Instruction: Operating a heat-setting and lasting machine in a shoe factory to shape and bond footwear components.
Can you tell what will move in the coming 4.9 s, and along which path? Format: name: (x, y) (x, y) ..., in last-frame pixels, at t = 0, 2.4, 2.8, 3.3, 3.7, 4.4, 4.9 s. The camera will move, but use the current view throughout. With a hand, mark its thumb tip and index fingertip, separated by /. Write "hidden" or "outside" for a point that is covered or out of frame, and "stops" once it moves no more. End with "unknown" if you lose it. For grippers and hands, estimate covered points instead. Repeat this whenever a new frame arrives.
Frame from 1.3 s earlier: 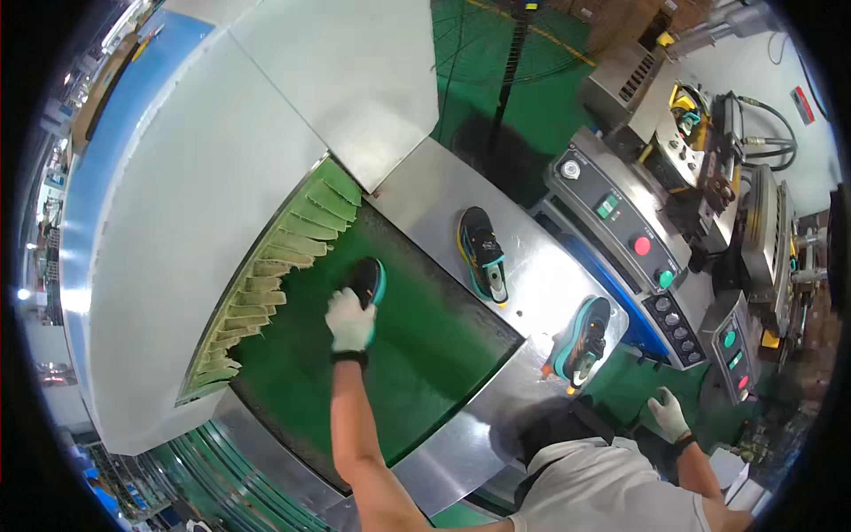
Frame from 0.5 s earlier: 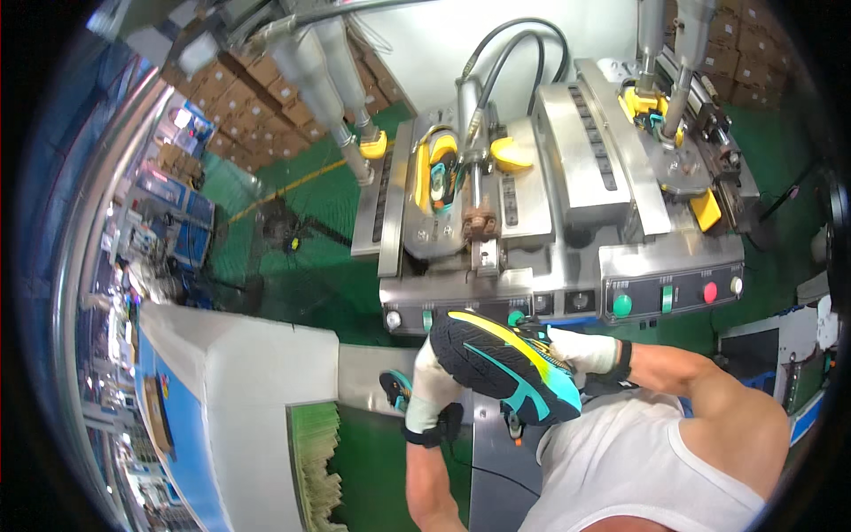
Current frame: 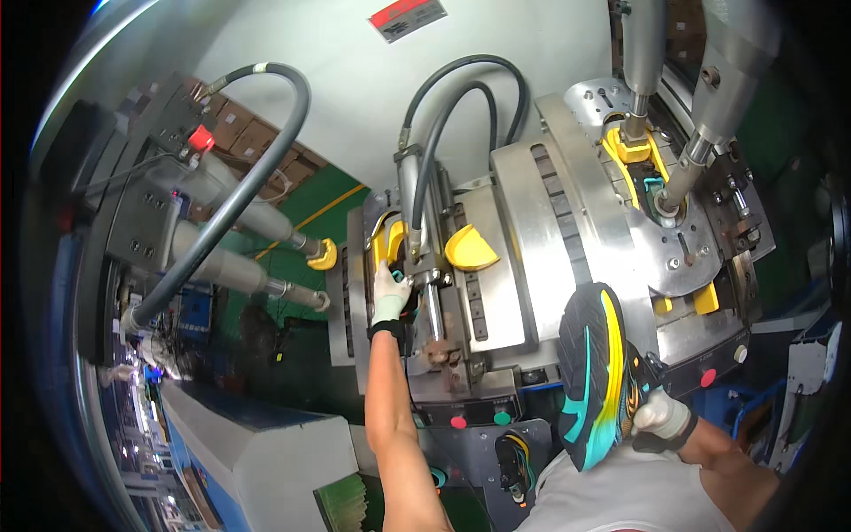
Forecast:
black and teal sneaker: (601, 376) (376, 318) (376, 318) (376, 318) hidden hidden hidden
black and teal sneaker: (515, 467) (515, 467) (515, 452) (534, 484) (699, 475) hidden hidden
black and teal sneaker: (402, 283) (489, 471) (493, 463) (502, 474) (676, 463) hidden hidden
left hand: (400, 278)/(378, 266) (508, 464)/(488, 465) (520, 464)/(491, 460) (520, 478)/(504, 469) (650, 479)/(648, 457) unknown
right hand: (628, 427)/(592, 376) (529, 403)/(500, 385) (519, 449)/(525, 417) (542, 472)/(543, 452) (699, 476)/(713, 449) unknown

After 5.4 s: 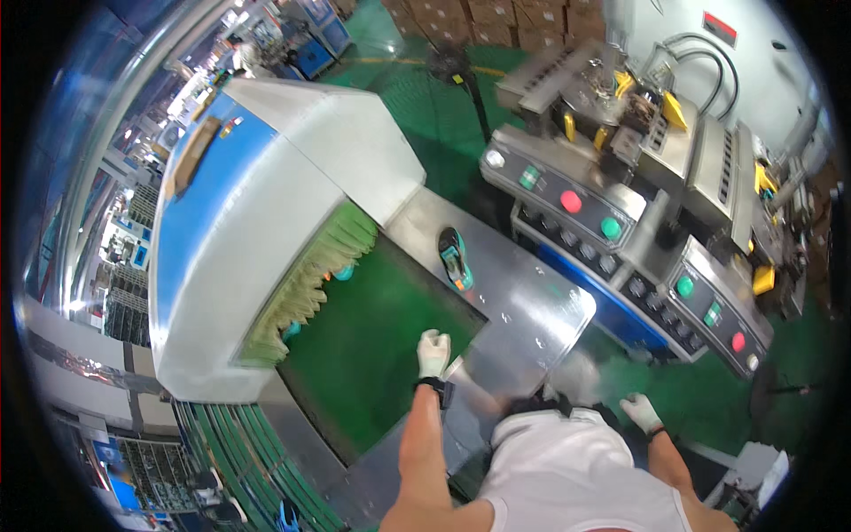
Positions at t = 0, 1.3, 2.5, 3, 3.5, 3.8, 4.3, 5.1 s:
black and teal sneaker: (455, 259) (478, 378) (396, 479) (388, 468) stops
black and teal sneaker: (290, 330) (290, 330) (290, 330) (290, 330) (297, 347) (306, 349) (519, 337) (754, 344)
left hand: (438, 337)/(426, 333) (485, 389)/(465, 376) (404, 480)/(387, 482) (317, 361)/(309, 350) (282, 353)/(282, 358) (305, 367)/(299, 359) (527, 351)/(531, 334) (742, 225)/(749, 211)
right hand: (619, 403)/(625, 398) (623, 396)/(623, 398) (622, 376)/(623, 377) (636, 418)/(636, 420) (656, 447)/(654, 449) (609, 409)/(612, 409) (526, 371)/(535, 337) (757, 363)/(746, 348)

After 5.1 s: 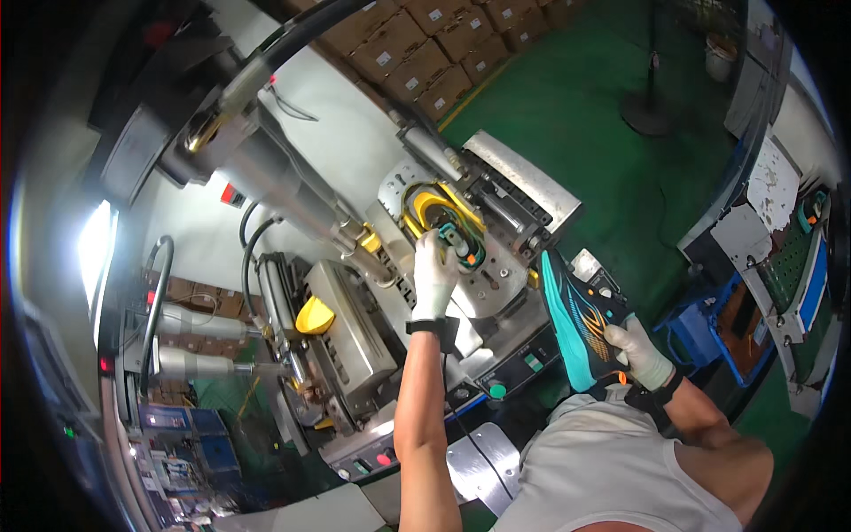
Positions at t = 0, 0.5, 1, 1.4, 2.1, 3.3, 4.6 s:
black and teal sneaker: (456, 242) (451, 234) (469, 428) (468, 472) (468, 460) (474, 469) (474, 469)
black and teal sneaker: (582, 323) (582, 308) (449, 231) (450, 219) (433, 208) stops
black and teal sneaker: outside outside outside outside outside (456, 523) (453, 385)
left hand: (450, 251)/(437, 232) (434, 229)/(433, 215) (439, 436)/(443, 415) (470, 481)/(465, 470) (488, 460)/(466, 467) (460, 527)/(450, 531) (335, 353)/(318, 352)
right hand: (606, 332)/(588, 312) (604, 325)/(595, 304) (443, 224)/(449, 225) (451, 222)/(462, 204) (524, 376)/(484, 362) (561, 414)/(560, 394) (458, 386)/(435, 368)

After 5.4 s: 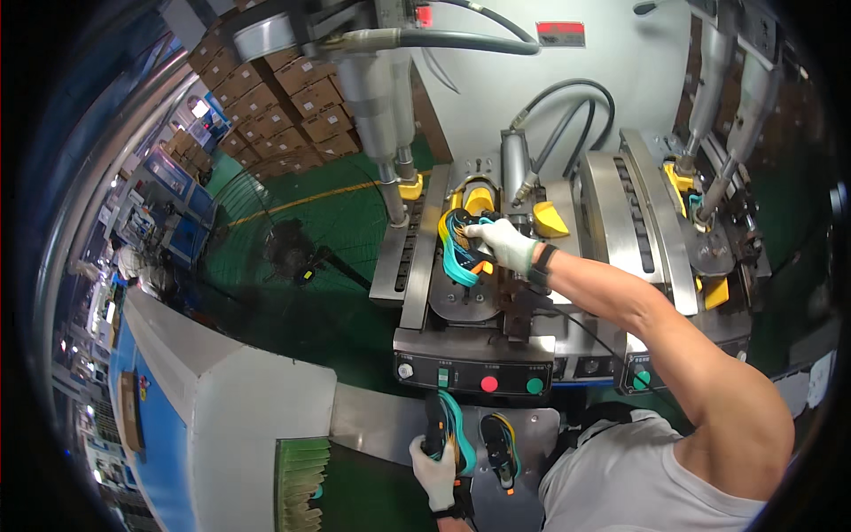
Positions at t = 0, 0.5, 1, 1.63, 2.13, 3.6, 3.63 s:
black and teal sneaker: (448, 434) (468, 473) (462, 471) (461, 469) (511, 458) hidden hidden
black and teal sneaker: (500, 450) (500, 450) (500, 450) (494, 451) (546, 459) hidden hidden
black and teal sneaker: (465, 246) (483, 234) (466, 241) (466, 241) hidden hidden hidden
left hand: (448, 446)/(424, 439) (487, 480)/(464, 482) (487, 471)/(460, 476) (493, 471)/(462, 469) (524, 468)/(511, 457) unknown
right hand: (464, 230)/(467, 232) (472, 226)/(485, 214) (445, 223)/(443, 199) (504, 451)/(506, 418) (551, 457)/(559, 436) (678, 463)/(677, 458) (668, 460)/(666, 457)

